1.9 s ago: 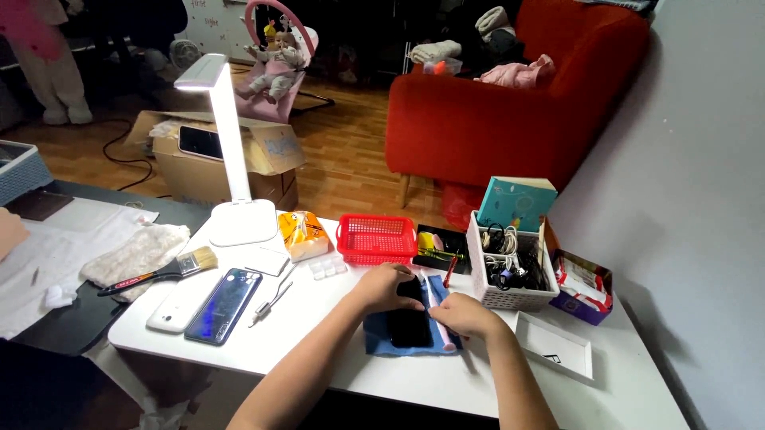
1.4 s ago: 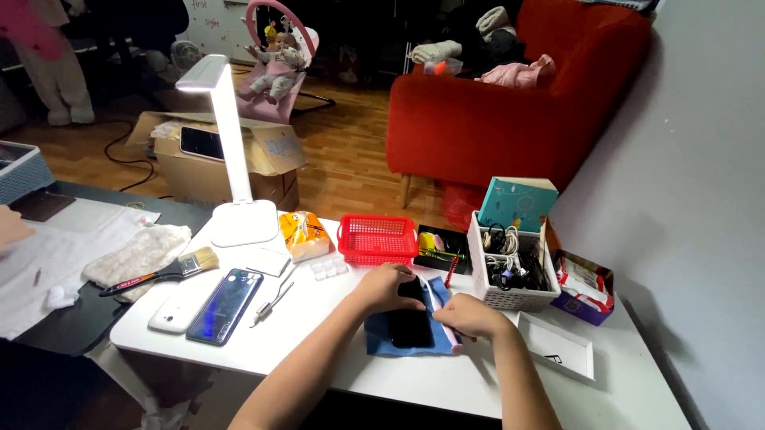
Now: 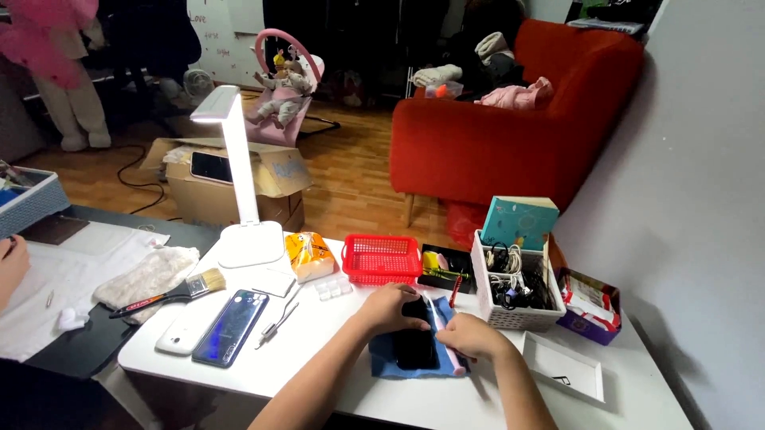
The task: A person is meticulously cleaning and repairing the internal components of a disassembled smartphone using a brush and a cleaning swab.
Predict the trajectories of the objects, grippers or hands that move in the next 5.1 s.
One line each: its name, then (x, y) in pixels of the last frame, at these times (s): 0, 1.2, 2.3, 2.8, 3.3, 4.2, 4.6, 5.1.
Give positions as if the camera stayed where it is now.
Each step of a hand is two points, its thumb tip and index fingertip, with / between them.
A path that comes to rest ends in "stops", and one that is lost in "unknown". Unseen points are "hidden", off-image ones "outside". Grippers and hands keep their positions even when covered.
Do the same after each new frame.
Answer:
pink and white electric toothbrush: (445, 334) (440, 345) (444, 326) (446, 302) (444, 300) (437, 316) (441, 314) (435, 304)
left hand: (427, 327)/(419, 298) (429, 328)/(419, 298) (410, 293)/(413, 295) (405, 293)/(405, 296) (406, 289)/(398, 297) (411, 322)/(395, 309) (412, 332)/(397, 320) (405, 338)/(395, 331)
right hand: (442, 338)/(460, 346) (441, 350)/(450, 361) (434, 318)/(453, 334) (442, 302)/(447, 310) (442, 301)/(445, 309) (438, 316)/(444, 324) (445, 297)/(449, 301) (446, 287)/(448, 291)

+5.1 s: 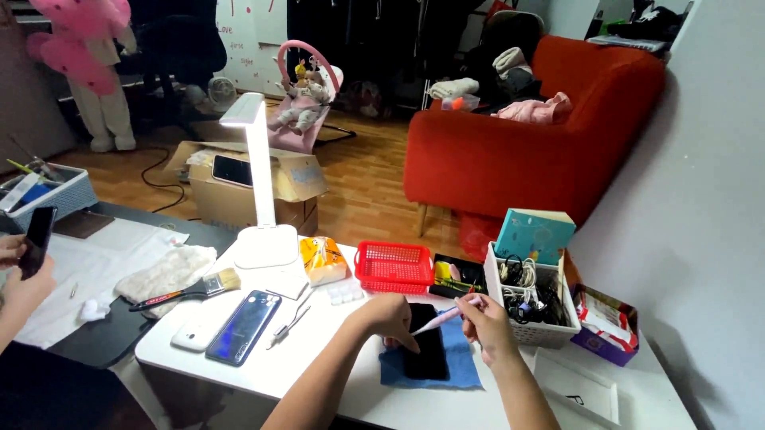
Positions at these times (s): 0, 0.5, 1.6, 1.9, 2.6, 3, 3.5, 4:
pink and white electric toothbrush: (447, 317) (448, 325) (463, 328) (471, 329) (471, 309) (459, 308) (459, 323) (471, 336)
left hand: (416, 349)/(406, 342) (429, 374)/(413, 368) (433, 376)/(426, 370) (432, 376)/(424, 370) (438, 369)/(424, 368) stops
right hand: (458, 300)/(460, 304) (454, 310)/(451, 319) (477, 297)/(471, 314) (480, 302)/(476, 300) (472, 298)/(478, 299) (452, 305)/(455, 306) (448, 308)/(455, 317) (464, 309)/(472, 335)

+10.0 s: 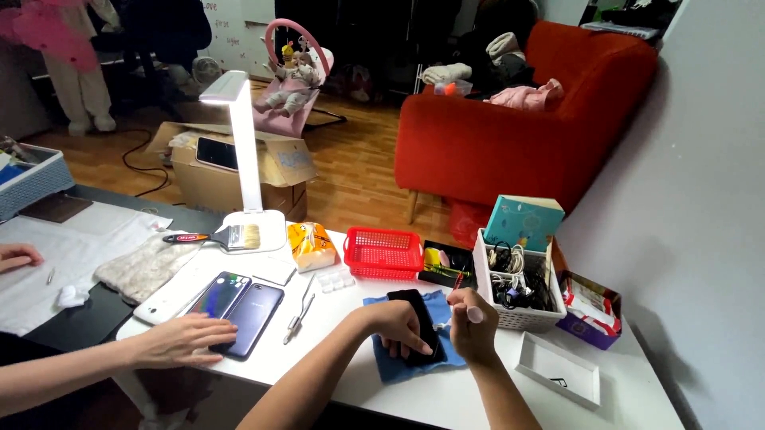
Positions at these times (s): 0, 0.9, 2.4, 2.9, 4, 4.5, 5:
right hand: (461, 308)/(448, 303) (475, 306)/(450, 300) (461, 290)/(449, 291) (458, 295)/(446, 297) (450, 296)/(441, 297) (459, 300)/(445, 303) (460, 304)/(447, 307)

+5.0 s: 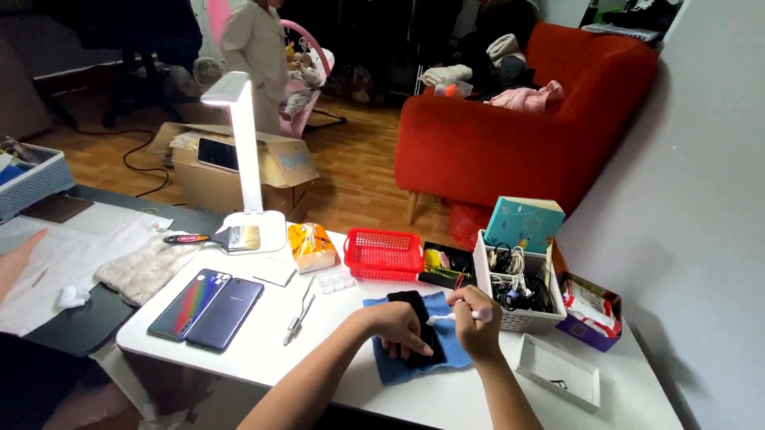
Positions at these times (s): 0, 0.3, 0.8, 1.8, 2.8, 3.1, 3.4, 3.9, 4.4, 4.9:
right hand: (461, 305)/(449, 308) (454, 299)/(442, 303) (457, 300)/(445, 305) (459, 294)/(446, 293) (456, 292)/(449, 288) (457, 291)/(449, 289) (453, 289)/(447, 291) (457, 287)/(448, 295) (452, 287)/(449, 304) (453, 290)/(447, 306)

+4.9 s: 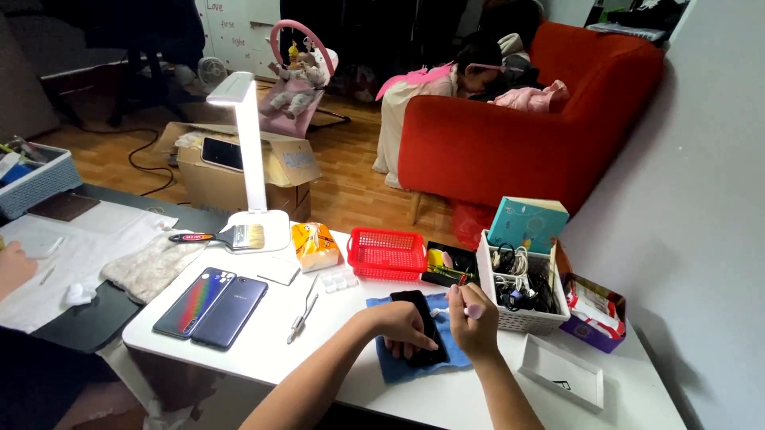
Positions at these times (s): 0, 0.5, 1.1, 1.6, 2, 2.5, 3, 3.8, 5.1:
pink and white electric toothbrush: (458, 311) (460, 310) (459, 310) (457, 310) (458, 311) (462, 314) (466, 320) (474, 315) (466, 312)
black-screened smartphone with blue back: (420, 328) (420, 328) (420, 329) (422, 329) (423, 329) (422, 328) (422, 329) (414, 333) (264, 331)
left hand: (436, 346)/(417, 353) (436, 348)/(417, 353) (436, 347)/(417, 354) (439, 349)/(417, 355) (440, 348)/(418, 355) (439, 348)/(419, 355) (439, 347)/(419, 355) (449, 383)/(444, 345) (250, 340)/(251, 325)
right hand: (457, 289)/(451, 305) (457, 290)/(453, 307) (457, 289)/(455, 309) (453, 289)/(454, 308) (453, 289)/(455, 309) (459, 292)/(452, 307) (463, 294)/(460, 315) (478, 285)/(467, 308) (467, 287)/(458, 308)

